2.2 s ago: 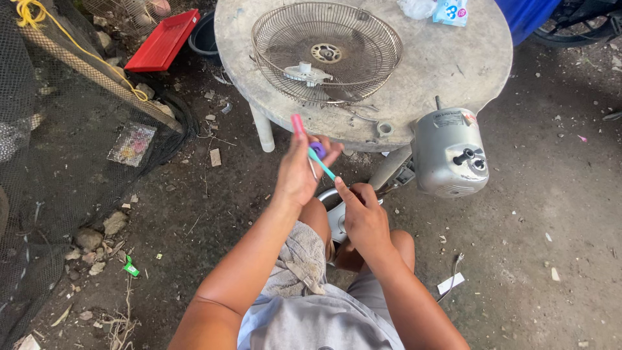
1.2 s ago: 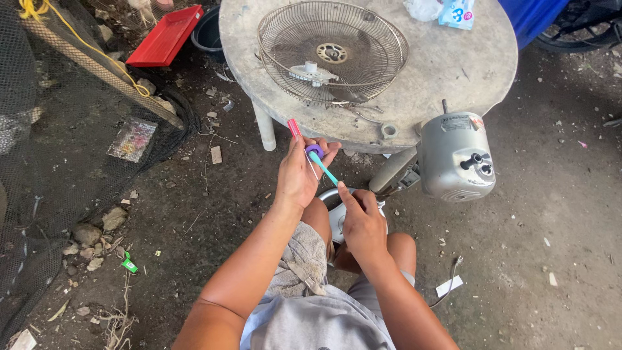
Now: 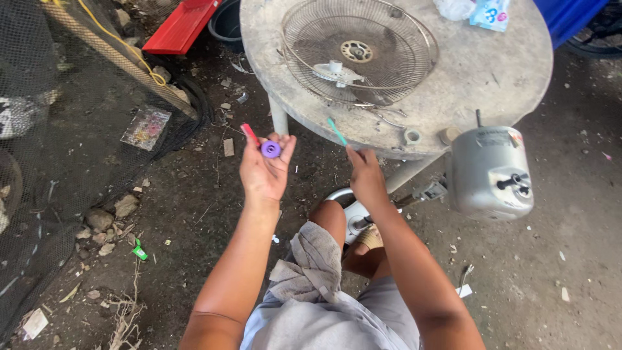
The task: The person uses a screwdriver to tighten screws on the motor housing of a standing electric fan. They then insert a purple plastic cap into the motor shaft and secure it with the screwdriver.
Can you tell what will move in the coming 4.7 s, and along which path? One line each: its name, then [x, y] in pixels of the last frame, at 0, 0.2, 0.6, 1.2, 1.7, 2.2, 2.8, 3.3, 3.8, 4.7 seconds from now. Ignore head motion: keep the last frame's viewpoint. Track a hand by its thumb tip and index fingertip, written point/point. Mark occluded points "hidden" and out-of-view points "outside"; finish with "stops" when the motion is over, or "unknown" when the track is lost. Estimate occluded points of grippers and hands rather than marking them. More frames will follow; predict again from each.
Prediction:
teal toothbrush: [341, 137] [334, 119] [333, 114] [339, 125] stops
purple plastic knob cap: [270, 149] [281, 152] [296, 151] [360, 189] [433, 222] [484, 227] [516, 192] [504, 172] [498, 170] [490, 181]
red-handled screwdriver: [256, 142] [266, 144] [282, 145] [345, 179] [404, 194] [407, 183] [484, 176] [468, 161] [469, 161] [464, 169]
standing fan with silver motor housing: [490, 172] [490, 172] [490, 172] [490, 172] [490, 172] [490, 172] [477, 169] [467, 158] [469, 158] [468, 164]
left hand: [247, 136]/[262, 142] [260, 140]/[273, 146] [277, 137]/[290, 143] [345, 169]/[353, 178] [403, 192]/[411, 208] [419, 188]/[420, 192] [485, 223]/[498, 166] [476, 206]/[483, 153] [478, 207]/[481, 151] [474, 212]/[478, 161]
right hand: [359, 170]/[348, 145] [346, 141]/[339, 129] [335, 141]/[328, 127] [355, 199]/[365, 187] [426, 230]/[450, 219] [501, 239]/[490, 219] [533, 195]/[519, 185] [512, 179]/[503, 165] [506, 179]/[497, 162] [517, 186]/[506, 166]

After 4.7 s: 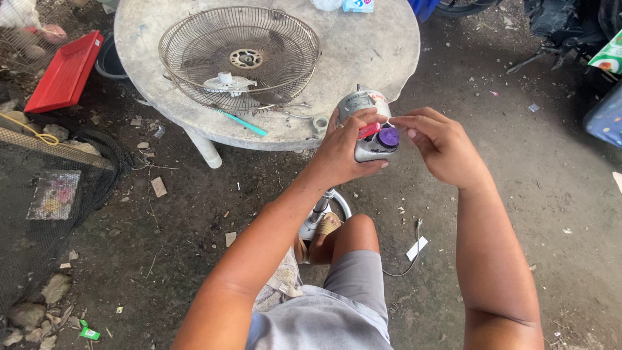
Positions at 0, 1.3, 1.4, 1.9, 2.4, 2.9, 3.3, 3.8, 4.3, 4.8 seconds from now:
purple plastic knob cap: [389, 136] [401, 128] [396, 134] [391, 135] [390, 136] [391, 138] [387, 143] [384, 136] [387, 139] [389, 142]
red-handled screwdriver: [366, 131] [368, 131] [368, 131] [368, 131] [368, 132] [370, 132] [369, 136] [361, 130] [353, 129] [361, 133]
left hand: [387, 167]/[374, 121] [388, 167]/[375, 123] [387, 167]/[374, 123] [387, 167]/[372, 125] [387, 167]/[372, 126] [388, 168]/[374, 128] [386, 168]/[374, 129] [384, 164]/[369, 125] [382, 164]/[363, 113] [384, 169]/[366, 129]
right hand: [407, 133]/[394, 119] [413, 131]/[402, 120] [409, 138]/[394, 127] [400, 138]/[398, 122] [397, 143]/[394, 128] [396, 144]/[394, 128] [399, 147]/[392, 138] [462, 90]/[443, 109] [403, 97]/[394, 138] [395, 148]/[384, 132]

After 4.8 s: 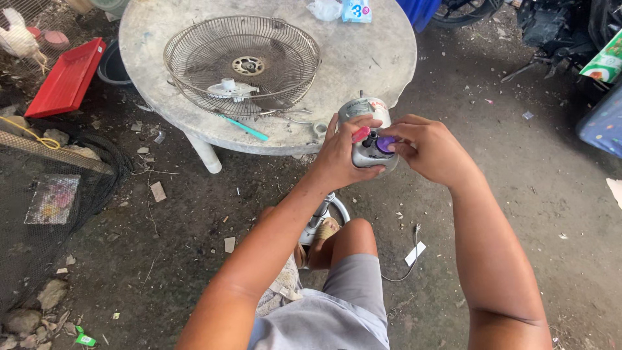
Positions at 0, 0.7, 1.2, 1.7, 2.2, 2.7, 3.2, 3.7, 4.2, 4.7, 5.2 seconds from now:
red-handled screwdriver: [359, 135] [360, 137] [360, 137] [362, 139] [362, 138] [361, 139] [363, 141] [367, 145] stops
left hand: [382, 170]/[364, 132] [384, 172]/[369, 129] [383, 173]/[368, 129] [384, 172]/[370, 131] [386, 173]/[369, 132] [385, 173]/[367, 133] [386, 175]/[370, 137] [388, 177]/[371, 139] stops
right hand: [392, 149]/[381, 134] [385, 148]/[390, 138] [384, 147]/[394, 137] [381, 145]/[399, 138] [388, 149]/[393, 139] [385, 148]/[389, 137] [386, 144]/[399, 142] [388, 151]/[396, 140] [388, 151]/[393, 141] [394, 153]/[395, 139] [394, 153]/[390, 139]

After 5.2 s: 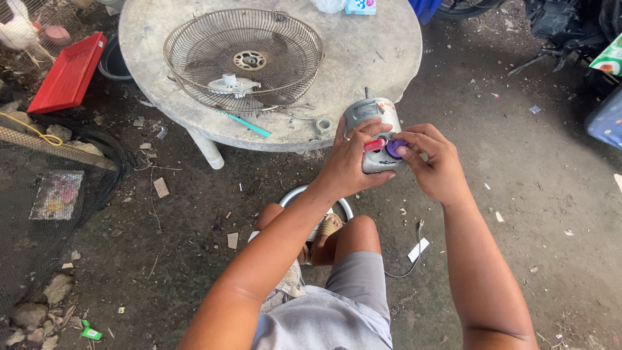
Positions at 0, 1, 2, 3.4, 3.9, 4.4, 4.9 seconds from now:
purple plastic knob cap: [397, 148] [398, 143] [391, 136] stops
red-handled screwdriver: [372, 145] [329, 157] [325, 156] [411, 213] [410, 205] [409, 202] [404, 199]
standing fan with silver motor housing: [374, 135] [379, 137] [371, 133] [386, 133] [391, 134] [390, 133] [387, 129]
left hand: [395, 178]/[377, 140] [357, 181]/[335, 147] [358, 177]/[330, 142] [375, 184]/[364, 117] [386, 175]/[383, 107] [386, 178]/[384, 109] [373, 172]/[386, 118]
right hand: [399, 151]/[395, 137] [378, 176]/[404, 133] [372, 177]/[402, 146] [415, 230]/[428, 225] [412, 221]/[425, 216] [406, 217]/[421, 213] [402, 209]/[409, 213]

